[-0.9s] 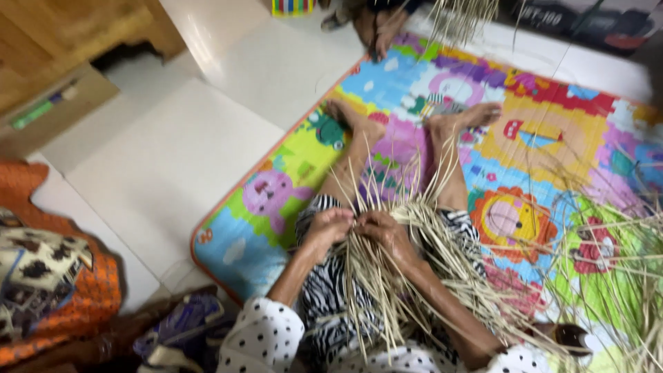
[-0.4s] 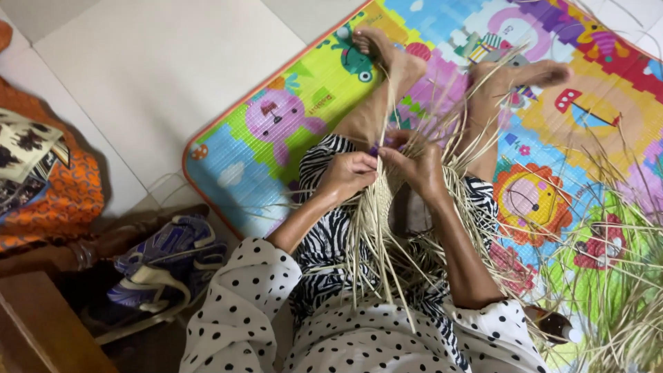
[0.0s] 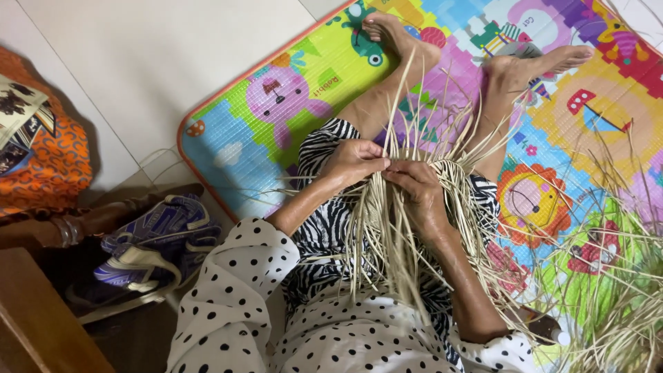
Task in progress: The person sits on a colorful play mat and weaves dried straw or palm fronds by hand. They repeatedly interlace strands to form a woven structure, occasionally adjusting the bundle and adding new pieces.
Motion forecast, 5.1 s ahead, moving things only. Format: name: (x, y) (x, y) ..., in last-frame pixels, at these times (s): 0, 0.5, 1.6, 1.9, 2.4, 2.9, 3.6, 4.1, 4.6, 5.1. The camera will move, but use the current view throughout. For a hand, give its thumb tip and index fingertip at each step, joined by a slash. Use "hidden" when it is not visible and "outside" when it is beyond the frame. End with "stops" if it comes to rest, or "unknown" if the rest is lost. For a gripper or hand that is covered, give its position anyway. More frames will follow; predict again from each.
left hand: (384, 162)/(387, 154) (384, 165)/(384, 160) (389, 165)/(384, 164) (389, 161)/(383, 167) (394, 166)/(385, 172) (392, 166)/(384, 178) (398, 164)/(382, 174) (402, 170)/(383, 179) (404, 166)/(382, 175) (407, 173)/(396, 173)
right hand: (387, 185)/(385, 177) (396, 150)/(412, 134) (384, 167)/(399, 149) (388, 185)/(388, 179) (396, 151)/(413, 137) (399, 168)/(398, 165) (389, 184)/(394, 180) (426, 136)/(435, 131) (401, 184)/(402, 181) (408, 165)/(424, 159)

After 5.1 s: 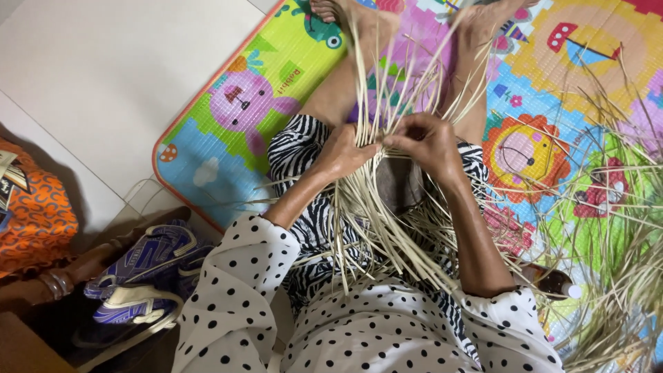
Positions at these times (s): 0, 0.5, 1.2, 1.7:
left hand: (381, 149)/(371, 151) (382, 149)/(370, 157) (380, 158)/(372, 156) (382, 163)/(378, 155)
right hand: (379, 141)/(394, 131) (385, 149)/(385, 144) (391, 156)/(388, 142) (395, 128)/(400, 128)

